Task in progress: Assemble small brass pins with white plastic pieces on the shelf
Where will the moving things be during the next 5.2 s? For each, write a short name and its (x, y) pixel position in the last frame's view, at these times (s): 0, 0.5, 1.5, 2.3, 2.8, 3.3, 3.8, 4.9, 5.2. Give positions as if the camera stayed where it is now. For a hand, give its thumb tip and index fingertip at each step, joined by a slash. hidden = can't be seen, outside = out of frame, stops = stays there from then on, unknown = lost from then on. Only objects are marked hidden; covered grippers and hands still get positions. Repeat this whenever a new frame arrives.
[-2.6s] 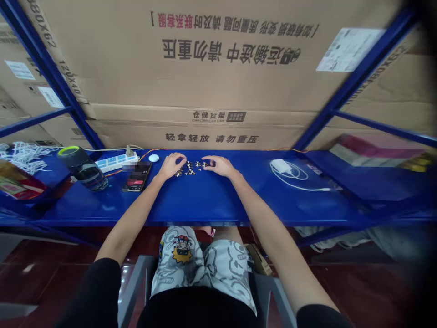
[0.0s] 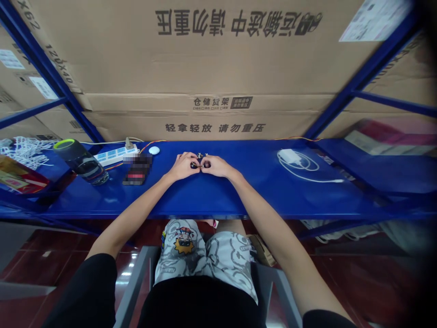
small brass pin: hidden hidden hidden hidden (201, 161) (200, 162) (199, 159) (195, 168) hidden
left hand: (200, 169)/(199, 168) (199, 169)/(199, 168) (196, 171)/(196, 172) (198, 162)/(198, 164) (200, 163)/(201, 162) (200, 162)/(201, 162) (199, 160)/(199, 162) (195, 172)/(194, 174) (197, 166)/(195, 169)
right hand: (203, 170)/(202, 168) (203, 170)/(202, 168) (216, 162)/(212, 161) (209, 161)/(208, 159) (206, 162)/(205, 162) (201, 163)/(201, 161) (199, 161)/(200, 157) (217, 161)/(215, 162) (206, 159)/(202, 156)

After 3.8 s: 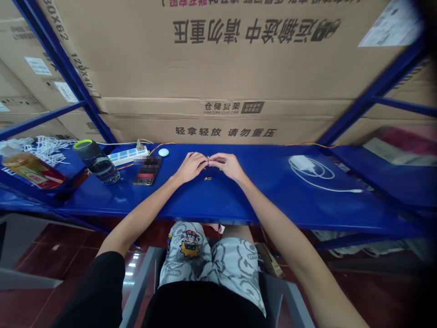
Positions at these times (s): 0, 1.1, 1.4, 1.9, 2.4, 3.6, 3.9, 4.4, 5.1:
small brass pin: (208, 162) (204, 171) hidden hidden hidden hidden hidden hidden hidden
left hand: (208, 163)/(208, 165) (203, 175)/(202, 177) (206, 169)/(203, 172) (202, 165)/(206, 163) (207, 167)/(205, 169) (205, 166)/(206, 168) (206, 163)/(207, 163) (202, 165)/(201, 167) (202, 170)/(201, 171)
right hand: (209, 164)/(209, 161) (225, 165)/(223, 165) (215, 162)/(210, 159) (210, 164)/(207, 164) (208, 168)/(208, 168) (210, 164)/(209, 166) (208, 162)/(208, 162) (223, 164)/(219, 162) (207, 160)/(208, 159)

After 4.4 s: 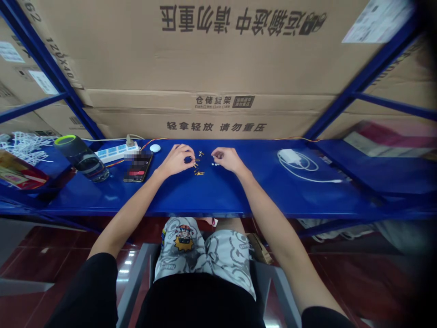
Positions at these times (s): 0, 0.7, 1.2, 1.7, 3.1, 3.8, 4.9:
small brass pin: hidden hidden hidden (198, 162) (197, 155) (197, 157) (192, 169)
left hand: (194, 161)/(193, 162) (195, 165)/(194, 167) (195, 160)/(198, 159) (196, 162)/(198, 163) (198, 156)/(198, 157) (198, 158)/(199, 159) (189, 171)/(187, 173)
right hand: (215, 159)/(211, 157) (200, 156)/(200, 154) (202, 160)/(200, 161) (201, 161)/(201, 162) (200, 156)/(200, 153) (198, 157)/(198, 157) (214, 156)/(208, 155)

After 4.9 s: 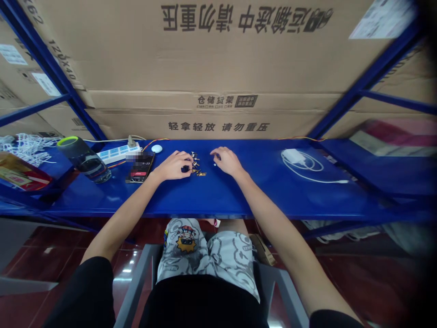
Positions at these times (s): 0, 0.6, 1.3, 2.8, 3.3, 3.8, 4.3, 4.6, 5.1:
small white plastic piece: hidden hidden hidden (200, 156) (199, 156) (200, 157) (202, 161) (218, 159) hidden
left hand: (191, 171)/(189, 174) (190, 160)/(189, 163) (193, 160)/(193, 162) (196, 157)/(198, 158) (197, 157)/(199, 158) (199, 159)/(199, 161) (200, 162)/(200, 163) (189, 163)/(187, 166) (191, 164)/(192, 164)
right hand: (216, 156)/(210, 155) (198, 163)/(198, 162) (199, 163)/(198, 164) (197, 158)/(199, 156) (198, 158)/(201, 157) (198, 160)/(200, 158) (203, 164)/(204, 161) (220, 162)/(216, 160) (208, 159)/(204, 159)

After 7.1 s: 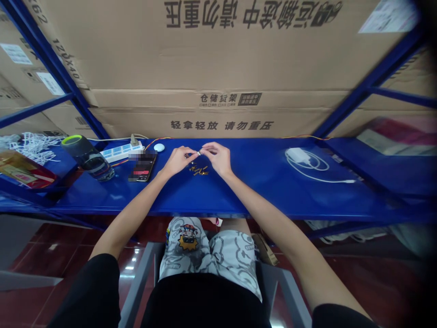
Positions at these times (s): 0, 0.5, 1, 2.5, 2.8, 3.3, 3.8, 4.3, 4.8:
small brass pin: (198, 153) (199, 152) (198, 155) (200, 157) (199, 156) (198, 153) (191, 167) hidden hidden
small white plastic piece: (200, 152) (201, 151) hidden (201, 156) (201, 155) (214, 153) hidden hidden hidden
left hand: (199, 154)/(199, 155) (200, 154)/(200, 154) (200, 157)/(199, 158) (201, 159)/(200, 158) (200, 157)/(200, 158) (195, 153)/(195, 156) (190, 167)/(188, 168) (193, 163)/(192, 164) (194, 161)/(194, 162)
right hand: (201, 150)/(203, 148) (202, 148)/(203, 147) (198, 157)/(199, 154) (201, 160)/(201, 158) (200, 159)/(201, 156) (212, 156)/(211, 153) (214, 157)/(210, 158) (203, 157)/(199, 153) (199, 158)/(197, 159)

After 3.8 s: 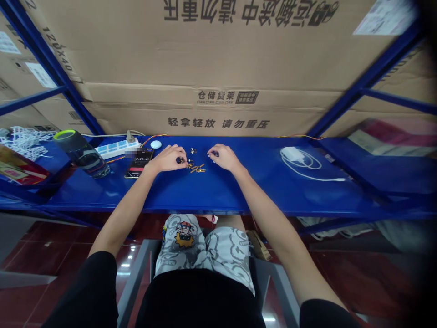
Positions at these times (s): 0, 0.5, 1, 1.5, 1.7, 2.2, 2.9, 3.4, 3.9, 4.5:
small brass pin: hidden hidden (194, 159) (195, 159) (194, 159) (197, 154) (195, 150) (195, 150) (195, 153) (190, 155)
small white plastic piece: hidden hidden hidden (197, 158) (198, 158) (197, 155) (197, 150) (197, 150) (197, 153) (214, 157)
left hand: (187, 164)/(185, 165) (190, 160)/(190, 161) (191, 159)/(191, 160) (192, 160)/(192, 161) (190, 159)/(190, 160) (198, 155)/(196, 155) (196, 150)/(197, 152) (195, 151)/(196, 154) (196, 154)/(197, 157) (189, 156)/(187, 158)
right hand: (211, 154)/(207, 155) (201, 154)/(196, 151) (197, 156)/(195, 156) (198, 157)/(198, 158) (199, 157)/(199, 158) (199, 154)/(196, 154) (197, 151)/(196, 146) (197, 149)/(198, 147) (196, 156)/(198, 154) (218, 156)/(214, 157)

